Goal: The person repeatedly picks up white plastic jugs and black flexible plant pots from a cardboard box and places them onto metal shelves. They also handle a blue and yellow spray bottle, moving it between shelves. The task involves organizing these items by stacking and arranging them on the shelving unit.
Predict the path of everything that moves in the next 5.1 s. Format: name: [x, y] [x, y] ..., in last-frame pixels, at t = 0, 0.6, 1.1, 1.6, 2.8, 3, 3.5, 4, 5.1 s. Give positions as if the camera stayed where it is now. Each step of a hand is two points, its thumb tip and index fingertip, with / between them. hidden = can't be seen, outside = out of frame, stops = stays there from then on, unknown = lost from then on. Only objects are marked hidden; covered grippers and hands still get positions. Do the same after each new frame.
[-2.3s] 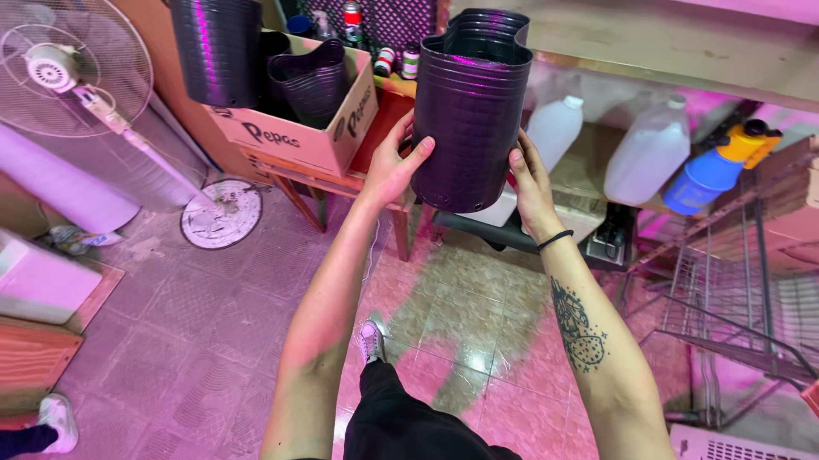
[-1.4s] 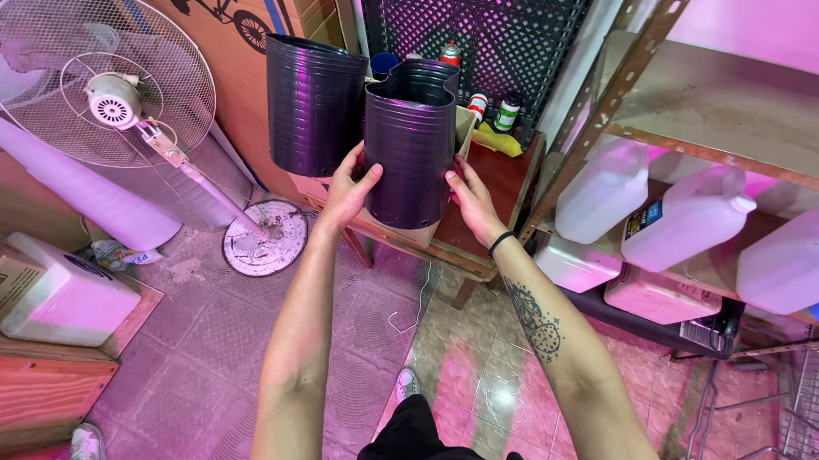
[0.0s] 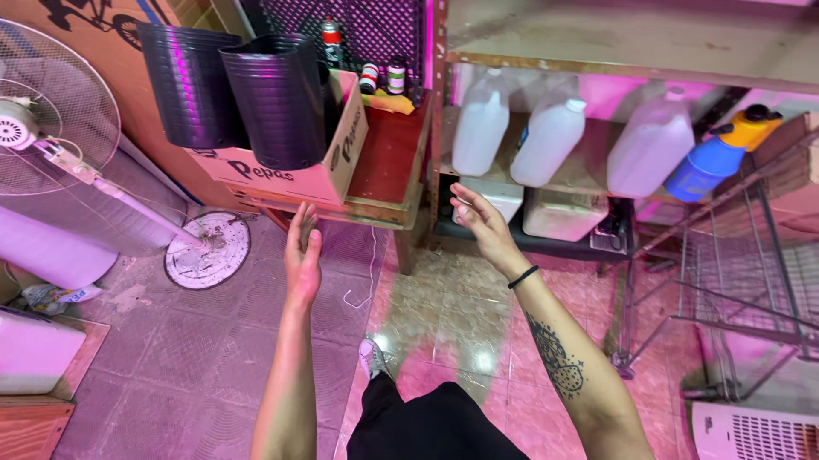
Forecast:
white plastic jug: [481, 125] [481, 125] [481, 125] [481, 125] [481, 125] [481, 125] [481, 125] [485, 135] [449, 188]
left hand: [315, 230]/[304, 202] [440, 333]/[433, 292] [469, 443]/[459, 386] outside/[529, 431] [485, 336]/[470, 302] [479, 295]/[464, 268] [472, 185]/[460, 175] [463, 131]/[451, 130] [426, 212]/[417, 191]
right hand: [458, 208]/[455, 184] [653, 352]/[640, 316] outside/[703, 435] outside [622, 351]/[617, 318] [589, 305]/[586, 279] [539, 189]/[537, 182] [507, 134]/[510, 136] [474, 219]/[485, 195]

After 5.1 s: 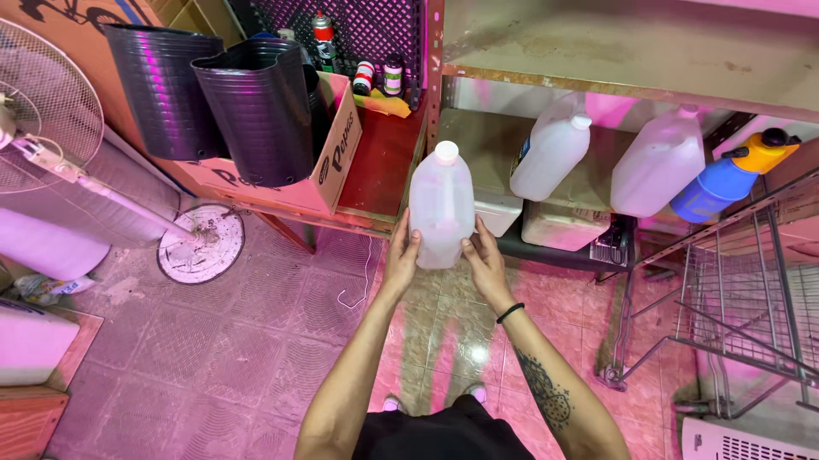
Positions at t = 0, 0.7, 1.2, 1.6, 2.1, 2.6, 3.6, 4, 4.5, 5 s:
white plastic jug: [442, 207] [386, 170] [377, 117] [378, 88] [379, 83] [371, 88] stops
left hand: [416, 231]/[408, 207] [364, 194]/[357, 180] [356, 139]/[353, 130] [363, 115]/[355, 106] [362, 109]/[357, 101] [355, 151]/[354, 149] [502, 230]/[501, 216] [520, 183]/[514, 174] [534, 145]/[524, 144] [532, 157]/[525, 150]
right hand: [467, 242]/[479, 214] [404, 194]/[418, 178] [386, 146]/[405, 137] [386, 118]/[406, 112] [386, 117]/[406, 109] [396, 163]/[408, 152] [584, 249]/[586, 240] [591, 208]/[593, 204] [589, 154]/[580, 166] [593, 170]/[579, 177]

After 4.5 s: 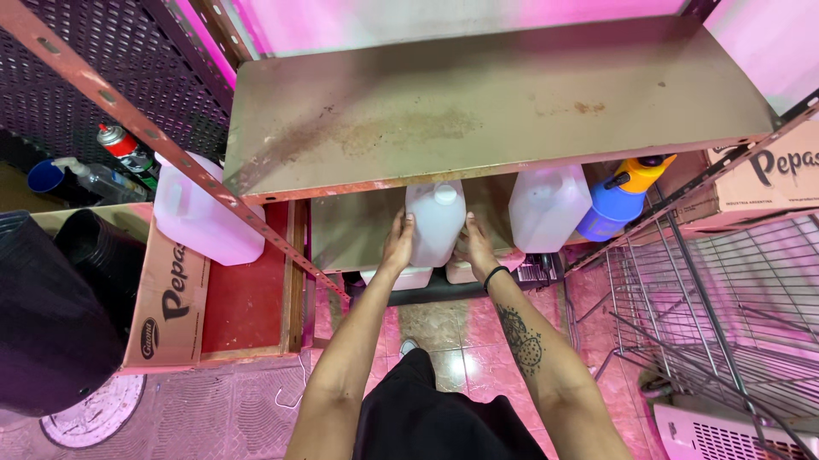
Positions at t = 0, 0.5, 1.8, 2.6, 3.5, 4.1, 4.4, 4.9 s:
white plastic jug with label: [435, 221] [435, 228] [246, 309] [237, 239] [247, 238] stops
left hand: [409, 212]/[403, 206] [408, 232]/[401, 219] [210, 328]/[218, 307] [222, 262]/[220, 245] [213, 259]/[218, 247] [273, 367]/[271, 337] [370, 404]/[365, 365] [494, 340]/[488, 311]
right hand: [468, 208]/[467, 214] [474, 232]/[466, 233] [286, 323]/[300, 294] [273, 257]/[295, 253] [278, 262]/[299, 253] [390, 347]/[391, 322] [502, 387]/[495, 358] [603, 352]/[592, 328]

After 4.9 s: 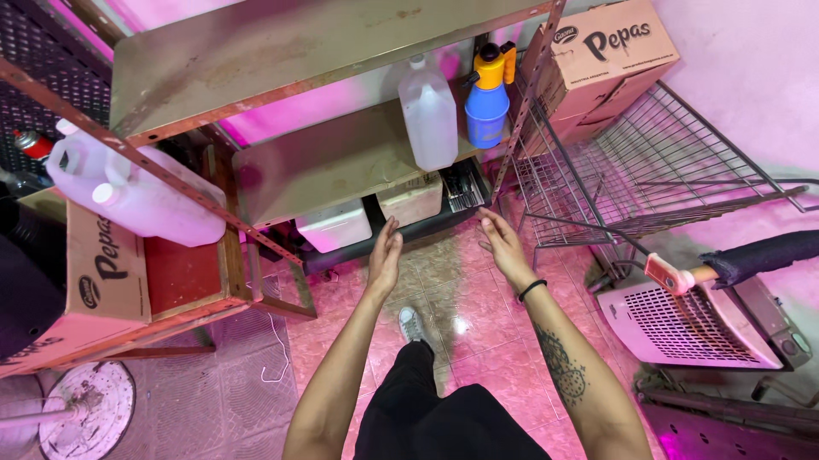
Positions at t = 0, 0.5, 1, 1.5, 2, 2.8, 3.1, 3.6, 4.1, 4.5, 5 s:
white plastic jug: [429, 115] [429, 115] [436, 116] [428, 150] [346, 234] [168, 296] [149, 281] [139, 244] stops
left hand: [399, 235]/[393, 216] [410, 140]/[401, 135] [413, 114]/[407, 118] [408, 166]/[398, 155] [332, 271]/[317, 252] [156, 331]/[144, 317] [159, 311]/[138, 301] [140, 272]/[144, 275] [136, 285]/[140, 286] [162, 332]/[159, 309] [358, 282]/[363, 261]
right hand: [485, 219]/[480, 206] [472, 135]/[475, 133] [459, 103]/[462, 105] [460, 157]/[462, 151] [381, 244]/[383, 223] [202, 297]/[211, 275] [171, 283]/[189, 266] [141, 256]/[177, 245] [163, 263]/[191, 250] [257, 279]/[261, 263] [467, 255]/[461, 239]

